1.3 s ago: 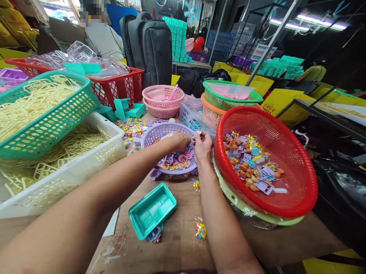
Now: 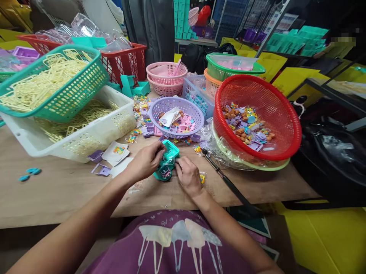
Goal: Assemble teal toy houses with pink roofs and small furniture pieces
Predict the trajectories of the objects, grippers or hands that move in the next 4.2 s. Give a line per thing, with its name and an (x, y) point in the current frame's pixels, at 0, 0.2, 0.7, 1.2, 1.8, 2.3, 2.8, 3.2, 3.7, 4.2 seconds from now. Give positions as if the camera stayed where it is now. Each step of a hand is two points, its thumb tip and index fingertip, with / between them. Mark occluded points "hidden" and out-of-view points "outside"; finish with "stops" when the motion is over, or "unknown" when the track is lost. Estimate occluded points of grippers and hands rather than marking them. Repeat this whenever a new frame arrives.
teal toy house base: (166, 161) (165, 161) (166, 159) (160, 167) (161, 167) (161, 166) (162, 167) (164, 168) (164, 168) (167, 171)
pink and purple furniture piece: (166, 173) (166, 173) (161, 169) (156, 165) (156, 164) (157, 164) (153, 165) (153, 170) hidden hidden
clear plastic window piece: (168, 161) (166, 156) (183, 152) hidden hidden hidden (183, 165) (184, 149) (184, 152) (176, 155)
left hand: (166, 151)/(165, 155) (165, 148)/(162, 152) (170, 162)/(164, 159) (167, 151)/(163, 157) (167, 149)/(165, 155) (168, 151)/(165, 156) (166, 151)/(161, 155) (164, 155)/(162, 156) (164, 151)/(160, 155) (165, 159)/(163, 156)
right hand: (178, 163)/(174, 166) (175, 159)/(173, 158) (192, 151)/(197, 150) (168, 159)/(170, 158) (167, 155)/(172, 157) (172, 152)/(172, 154) (185, 169)/(185, 163) (187, 152)/(186, 142) (187, 150)/(188, 151) (179, 150)/(176, 147)

